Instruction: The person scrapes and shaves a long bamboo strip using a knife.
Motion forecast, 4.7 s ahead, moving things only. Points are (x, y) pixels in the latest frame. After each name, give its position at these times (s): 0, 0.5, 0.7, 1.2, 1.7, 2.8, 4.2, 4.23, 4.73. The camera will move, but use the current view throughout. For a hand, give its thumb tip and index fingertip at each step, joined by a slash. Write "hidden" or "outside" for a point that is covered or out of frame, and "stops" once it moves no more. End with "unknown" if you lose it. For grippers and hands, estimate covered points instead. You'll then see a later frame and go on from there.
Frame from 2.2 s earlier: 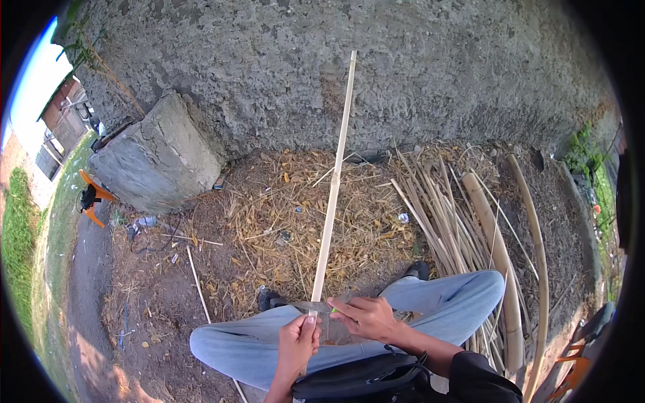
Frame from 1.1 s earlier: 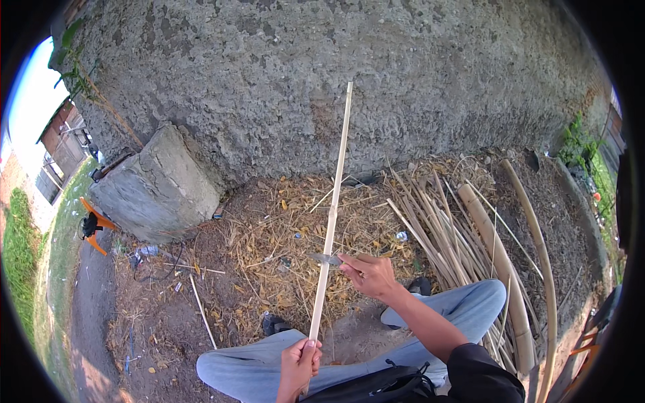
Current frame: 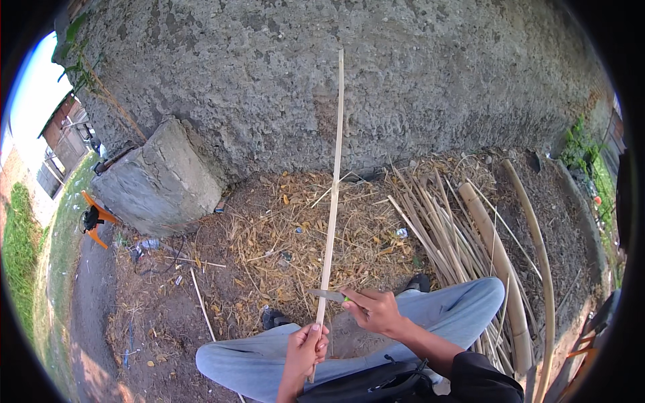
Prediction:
knife with green handle: (343, 299) (336, 299) (340, 278) (347, 234) (368, 197) (336, 313) (346, 254) (350, 247) (341, 288)
left hand: (316, 325)/(327, 333) (312, 327)/(322, 337) (316, 328)/(324, 337) (314, 327)/(323, 338) (317, 334)/(325, 344) (322, 334)/(329, 326) (316, 339)/(316, 331) (317, 341)/(318, 333) (316, 335)/(327, 336)
right hand: (346, 305)/(344, 290) (338, 306)/(337, 293) (341, 285)/(341, 272) (349, 238)/(349, 229) (368, 203)/(370, 193) (337, 320)/(334, 305) (349, 256)/(351, 245) (352, 250)/(354, 239) (342, 291)/(345, 278)

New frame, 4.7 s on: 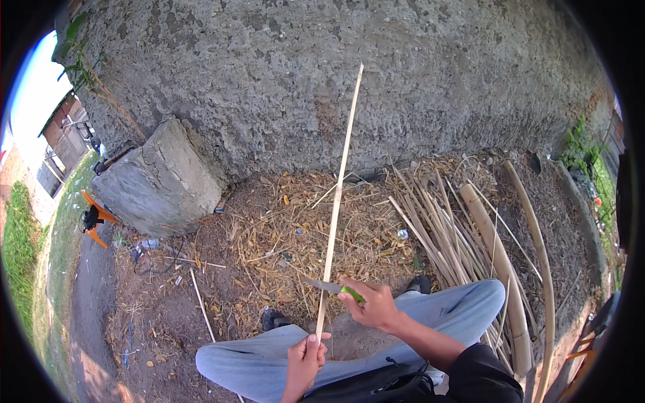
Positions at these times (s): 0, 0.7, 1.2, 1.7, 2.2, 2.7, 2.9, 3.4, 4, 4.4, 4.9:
long thin bamboo strip: (335, 217) (330, 225) (331, 227) (326, 226) (339, 233) (335, 227) (336, 229) (331, 228) (332, 232) (337, 233) (340, 230)
knife with green handle: (342, 290) (329, 322) (336, 301) (333, 286) (358, 223) (334, 301) (331, 306) (331, 292) (344, 248) (354, 220) (360, 216)
right hand: (343, 292)/(345, 280) (331, 327)/(337, 318) (333, 310)/(340, 300) (334, 287)/(343, 281) (357, 226)/(364, 228) (336, 307)/(341, 297) (333, 313)/(340, 303) (330, 300)/(338, 290) (342, 253)/(350, 249) (352, 224)/(360, 226) (361, 217)/(362, 226)

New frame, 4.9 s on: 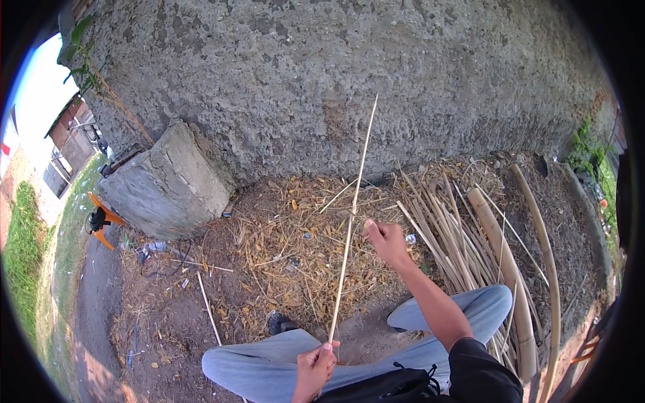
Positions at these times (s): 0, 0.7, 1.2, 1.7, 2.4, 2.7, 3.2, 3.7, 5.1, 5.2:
long thin bamboo strip: (349, 237) (349, 234) (353, 225) (360, 214) (371, 204) (375, 206) (359, 209) (365, 208) (349, 248) (350, 241)
knife with green handle: (369, 223) (365, 211) (377, 209) (381, 205) (395, 203) (396, 206) (391, 201) (388, 206) (350, 318) (348, 318)
left hand: (331, 347)/(339, 347) (328, 348)/(337, 346) (319, 346)/(313, 338) (318, 343)/(312, 336) (321, 343)/(314, 338) (322, 352)/(318, 344) (327, 353)/(326, 349) (324, 357)/(333, 353) (326, 343)/(339, 341) (326, 344)/(339, 343)
right hand: (369, 223)/(370, 233) (353, 220)/(358, 219) (365, 214)/(361, 224) (366, 211)/(362, 221) (379, 210)/(374, 219) (391, 205)/(380, 210) (370, 213)/(367, 215) (380, 207)/(380, 217) (349, 323)/(354, 315) (347, 325)/(354, 316)

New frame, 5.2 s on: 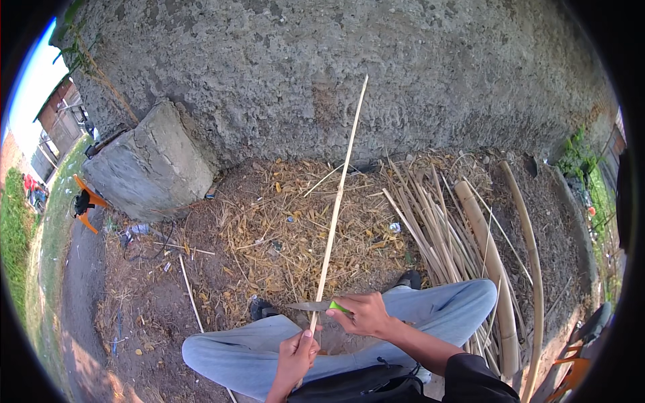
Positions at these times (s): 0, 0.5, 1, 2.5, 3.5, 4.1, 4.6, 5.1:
long thin bamboo strip: (334, 226) (343, 207) (343, 209) (332, 199) (369, 215) (357, 195) (347, 187) (341, 190)
knife with green handle: (331, 305) (338, 294) (345, 278) (332, 305) (378, 227) (330, 305) (335, 283) (334, 275)
left hand: (308, 331)/(321, 331) (311, 335)/(324, 335) (315, 340)/(325, 339) (310, 333)/(318, 335) (321, 347)/(325, 347) (314, 335)/(321, 340) (311, 338)/(317, 342) (308, 337)/(313, 340)
right hand: (329, 312)/(336, 303) (335, 304)/(344, 293) (342, 281)/(353, 275) (330, 311)/(339, 299) (374, 233)/(381, 234) (329, 311)/(341, 301) (330, 291)/(344, 284) (328, 281)/(344, 278)

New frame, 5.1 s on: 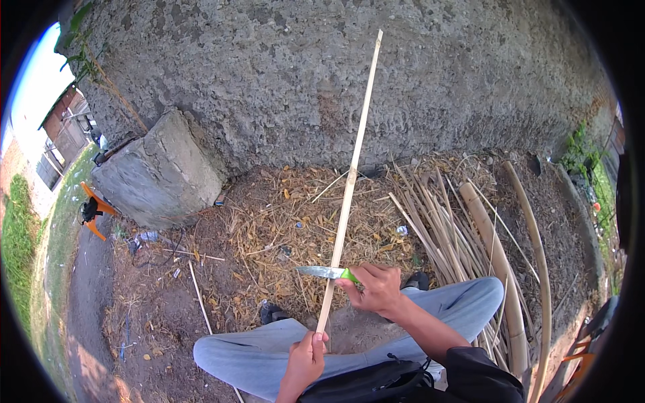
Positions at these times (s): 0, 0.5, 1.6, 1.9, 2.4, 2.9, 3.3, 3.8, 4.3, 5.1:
long thin bamboo strip: (349, 193) (343, 197) (355, 207) (350, 216) (367, 227) (321, 218) (318, 215) (331, 208) (349, 212) (328, 213)
knife with green handle: (344, 274) (340, 275) (360, 231) (361, 220) (385, 195) (333, 294) (329, 300) (342, 270) (373, 202) (328, 295)
left hand: (320, 336)/(324, 340) (319, 338)/(322, 342) (320, 346)/(322, 345) (308, 350)/(308, 353) (304, 362)/(304, 361) (302, 336)/(312, 335) (305, 333)/(315, 334) (312, 332)/(321, 333) (315, 332)/(325, 333) (299, 327)/(311, 332)
right hand: (339, 280)/(354, 277) (334, 282)/(349, 279) (357, 236)/(366, 238) (357, 223)/(368, 226) (383, 199)/(389, 211) (331, 298)/(337, 294) (325, 307)/(333, 296) (337, 274)/(347, 269) (376, 207)/(374, 219) (328, 298)/(335, 290)

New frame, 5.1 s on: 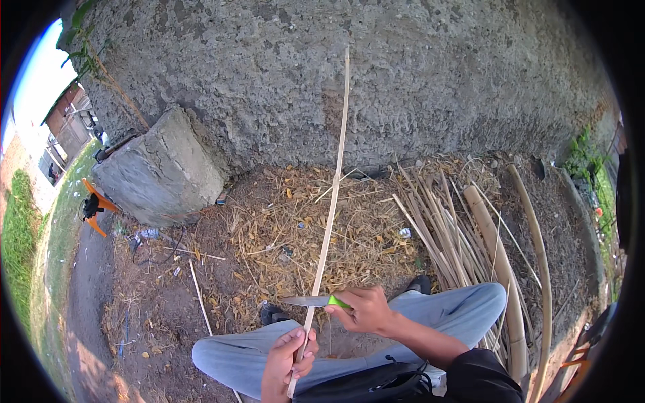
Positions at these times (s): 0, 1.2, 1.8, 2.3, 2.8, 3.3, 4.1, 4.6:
long thin bamboo strip: (332, 217) (335, 215) (329, 215) (322, 216) (327, 215) (326, 214) (325, 206) (348, 197)
knife with green handle: (330, 300) (351, 252) (343, 250) (338, 244) (349, 213) (349, 203) (390, 157) (352, 277)
left hand: (299, 331)/(312, 338) (310, 332)/(320, 342) (301, 328)/(310, 338) (296, 327)/(305, 337) (301, 328)/(310, 338) (299, 328)/(309, 339) (294, 336)/(303, 346) (307, 342)/(310, 349)
right hand: (330, 304)/(337, 295) (347, 258)/(355, 258) (340, 255)/(348, 254) (334, 248)/(342, 247) (345, 218)/(353, 218) (345, 206)/(352, 209) (389, 158)/(387, 171) (353, 279)/(349, 281)

